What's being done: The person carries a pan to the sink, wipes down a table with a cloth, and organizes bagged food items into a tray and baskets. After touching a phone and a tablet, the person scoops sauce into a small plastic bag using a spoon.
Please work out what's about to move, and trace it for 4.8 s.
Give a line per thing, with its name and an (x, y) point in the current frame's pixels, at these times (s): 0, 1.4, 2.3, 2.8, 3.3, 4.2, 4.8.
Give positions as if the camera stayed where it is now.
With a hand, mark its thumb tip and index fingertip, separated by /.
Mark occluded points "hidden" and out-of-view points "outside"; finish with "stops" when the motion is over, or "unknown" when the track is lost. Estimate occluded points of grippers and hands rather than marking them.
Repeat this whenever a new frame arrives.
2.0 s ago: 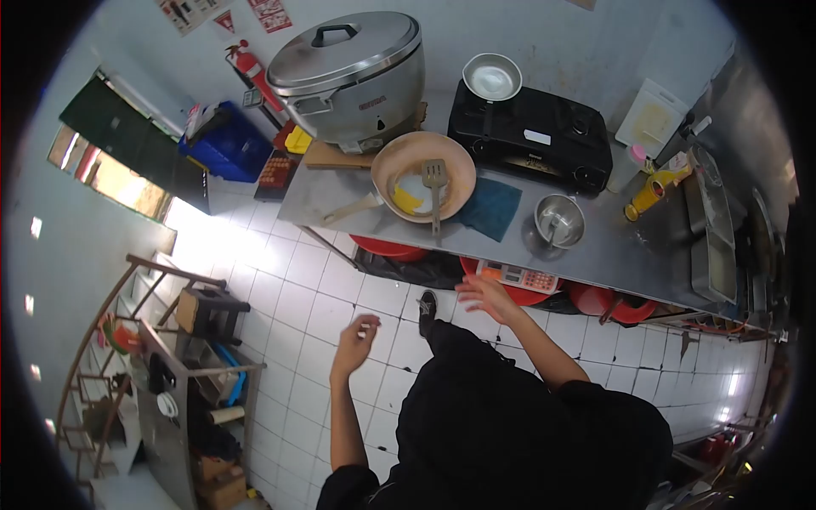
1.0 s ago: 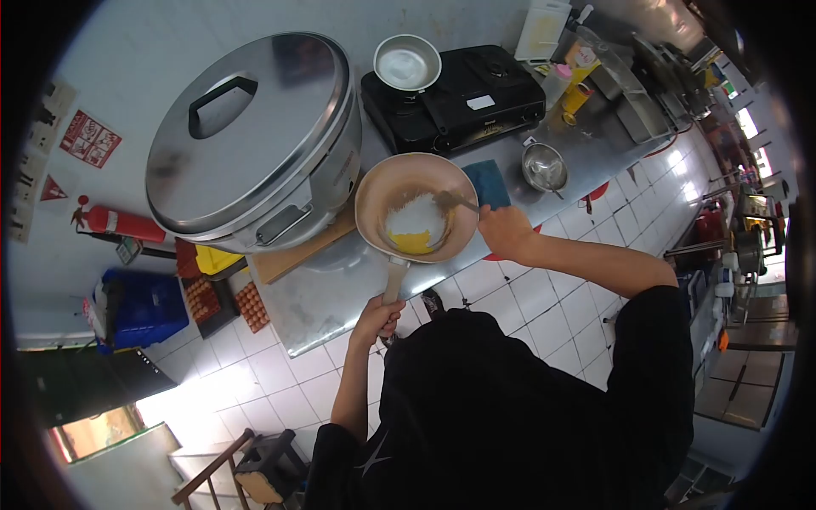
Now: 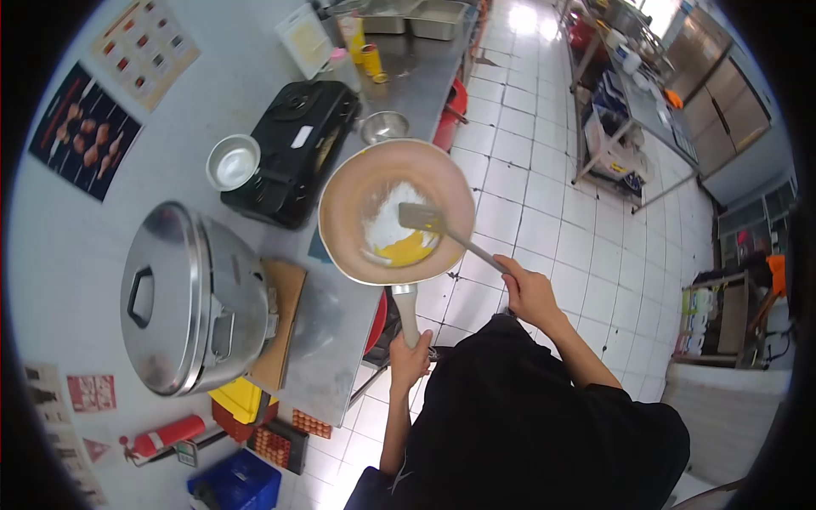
beige frying pan: (396, 213) (711, 178) (743, 197) (749, 191) (751, 195) (776, 241) (782, 291)
slotted spatula: (442, 228) (713, 190) (742, 197) (745, 194) (747, 197) (772, 239) (760, 335)
left hand: (428, 330)/(421, 341) (686, 180)/(682, 178) (727, 189)/(725, 186) (734, 176)/(733, 174) (740, 178)/(739, 176) (766, 221)/(766, 219) (775, 278)/(776, 277)
right hand: (506, 277)/(500, 258) (723, 218)/(725, 212) (746, 218)/(747, 214) (753, 212)/(752, 207) (750, 208)/(750, 207) (769, 227)/(770, 235) (744, 249)/(742, 247)

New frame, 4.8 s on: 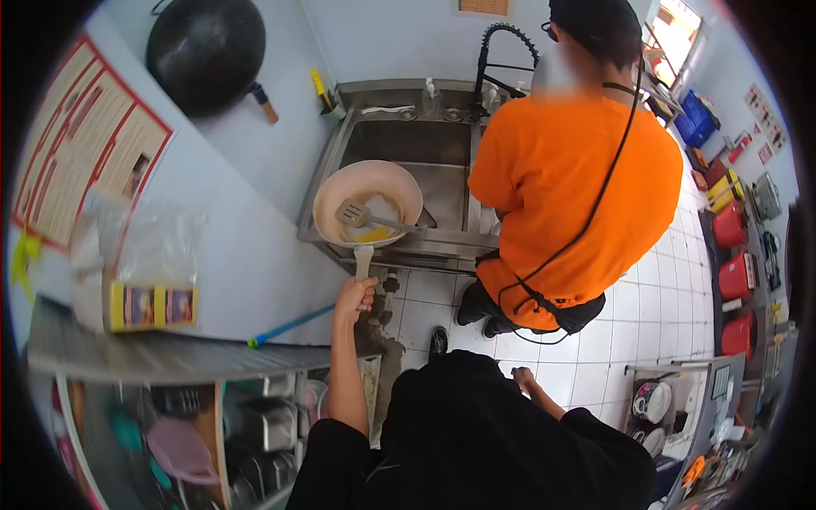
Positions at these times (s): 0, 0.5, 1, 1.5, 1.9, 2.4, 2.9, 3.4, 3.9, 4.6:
beige frying pan: (367, 205) (384, 158) (391, 169) (399, 175) hidden hidden hidden hidden hidden hidden
orange cloth: (694, 470) (694, 470) (694, 470) (694, 470) (694, 470) (694, 470) (694, 470) (694, 470) (694, 473) (669, 504)
left hand: (376, 279)/(369, 283) (377, 205)/(369, 205) (381, 208)/(377, 208) (415, 204)/(414, 207) (474, 305)/(473, 307) (493, 378)/(495, 375) (531, 407)/(527, 405) (658, 454)/(655, 454) (658, 430)/(653, 428) (674, 423)/(669, 421)
right hand: (512, 369)/(512, 375) (489, 365)/(487, 365) (446, 393)/(443, 393) (433, 416)/(432, 416) (432, 422)/(430, 420) (440, 470)/(436, 469) (485, 500)/(482, 497) outside (698, 469)/(705, 467) (675, 505)/(680, 500)

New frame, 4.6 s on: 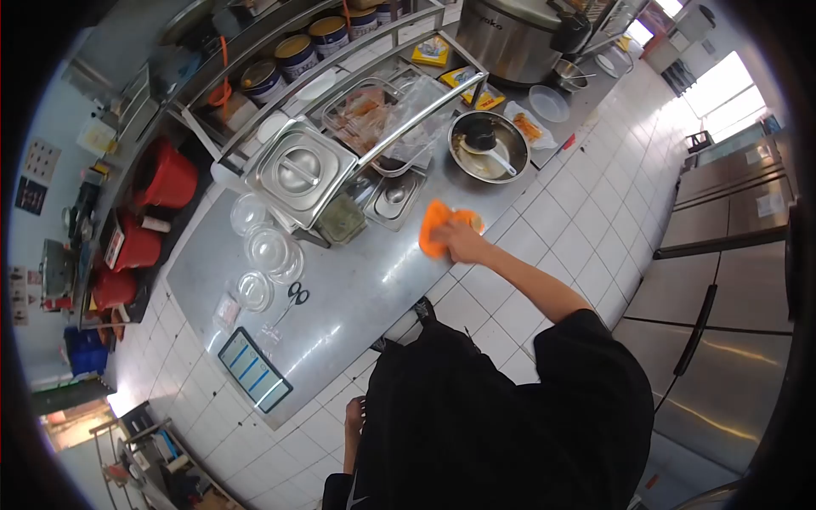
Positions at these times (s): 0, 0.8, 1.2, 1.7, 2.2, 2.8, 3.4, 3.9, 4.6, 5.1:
orange cloth: (444, 228) (476, 273) (449, 214) (506, 266) (426, 232) stops
left hand: (366, 401)/(366, 396) (363, 405)/(362, 401) (360, 396)/(362, 391) (362, 396)/(362, 392) (364, 375)/(369, 373) (394, 131)/(391, 134) (350, 91)/(328, 92) (363, 102)/(342, 97) (348, 93)/(336, 101) (347, 89)/(337, 96)
right hand: (451, 247)/(434, 239) (477, 290)/(465, 286) (444, 224)/(436, 211) (478, 272)/(475, 266) (405, 119)/(405, 113) (386, 77)/(395, 83) (375, 86)/(384, 85) (374, 91)/(379, 94) (380, 77)/(383, 80) (366, 80)/(370, 75)

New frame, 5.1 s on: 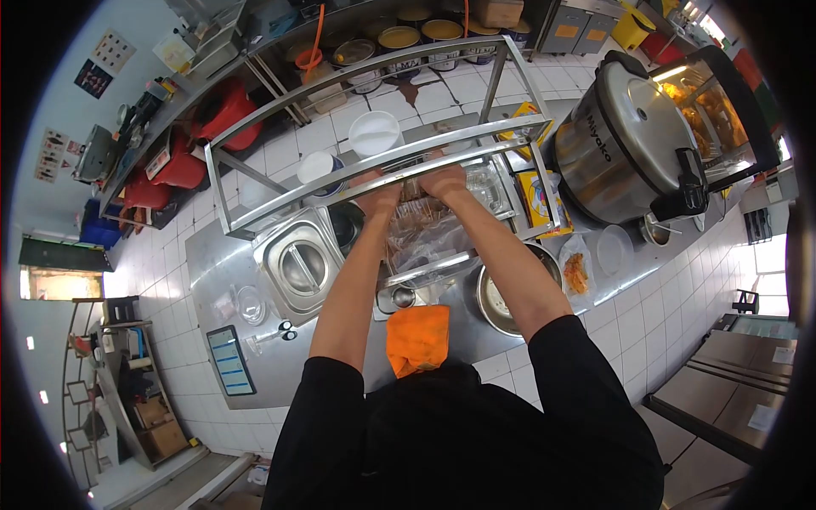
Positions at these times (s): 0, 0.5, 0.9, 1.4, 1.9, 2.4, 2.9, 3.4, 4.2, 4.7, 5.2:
small bag of reddish sauce: hidden hidden hidden hidden hidden hidden (426, 185) (423, 215) (658, 381) (728, 298) (761, 258)
small bag of brown sauce: hidden hidden hidden hidden hidden hidden (447, 184) (556, 256) (656, 393) (719, 336) (741, 311)
left hand: (396, 172)/(385, 173) (425, 161)/(406, 164) (432, 169)/(419, 170) (400, 171)/(375, 172) (396, 172)/(376, 176) (405, 168)/(387, 172) (415, 187)/(411, 176) (393, 214)/(384, 203) (664, 372)/(658, 364) (730, 291)/(726, 287) (762, 254)/(759, 252)
right hand: (425, 163)/(435, 153) (438, 176)/(436, 156) (442, 171)/(447, 169) (410, 191)/(419, 181) (423, 180)/(430, 171) (435, 170)/(440, 165) (448, 176)/(454, 181) (574, 274)/(566, 269) (656, 400)/(653, 401) (720, 341)/(718, 346) (742, 315)/(741, 320)

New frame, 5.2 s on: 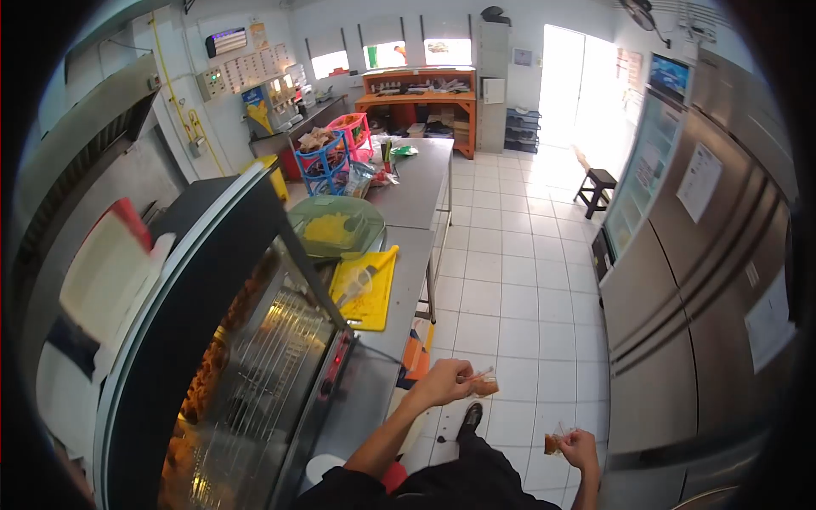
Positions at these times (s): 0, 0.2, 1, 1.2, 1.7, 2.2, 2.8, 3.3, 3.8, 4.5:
small bag of reddish sauce: (482, 384) (465, 290) (372, 112) (359, 109) (351, 116) (339, 122) hidden hidden hidden hidden
small bag of brown sauce: (553, 441) (547, 338) (485, 147) (474, 129) (396, 86) (354, 104) (347, 112) (347, 112) (347, 112) hidden
left hand: (472, 384)/(468, 377) (455, 289)/(449, 288) (371, 109)/(365, 112) (358, 107)/(353, 107) (351, 118)/(348, 117) (338, 118)/(337, 119) (352, 113)/(345, 109) (347, 114)/(344, 111) (354, 117)/(348, 117) (344, 118)/(342, 118)
right hand: (562, 443)/(568, 446) (554, 338)/(562, 341) (489, 144)/(493, 144) (477, 125)/(479, 126) (399, 81)/(397, 82) (355, 100)/(351, 102) (345, 103)/(340, 105) (340, 118)/(339, 118) (340, 104)/(339, 105) (354, 98)/(353, 99)

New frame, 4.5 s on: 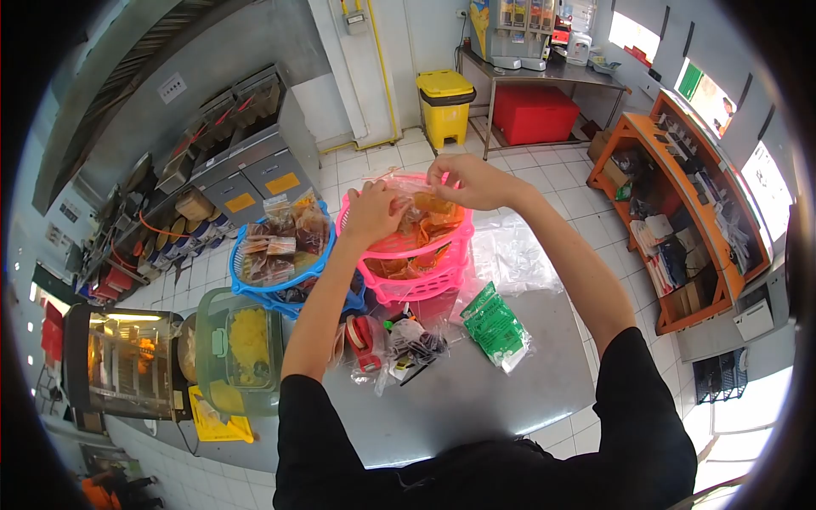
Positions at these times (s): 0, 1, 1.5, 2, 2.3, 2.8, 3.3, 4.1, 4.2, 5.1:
left hand: (400, 210)/(392, 206) (608, 342)/(605, 355) (578, 372)/(573, 378) (607, 319)/(605, 324) (646, 208)/(644, 212) (624, 201)/(624, 208) (621, 162)/(617, 172) (635, 207)/(634, 221) (631, 198)/(630, 212) (627, 171)/(626, 183)
right hand: (438, 189)/(440, 185) (611, 356)/(610, 351) (647, 439)/(638, 442) (670, 313)/(668, 317) (687, 207)/(687, 210) (668, 133)/(667, 135) (664, 133)/(665, 133) (663, 135)/(666, 136) (665, 135)/(667, 136) (654, 128)/(655, 126)

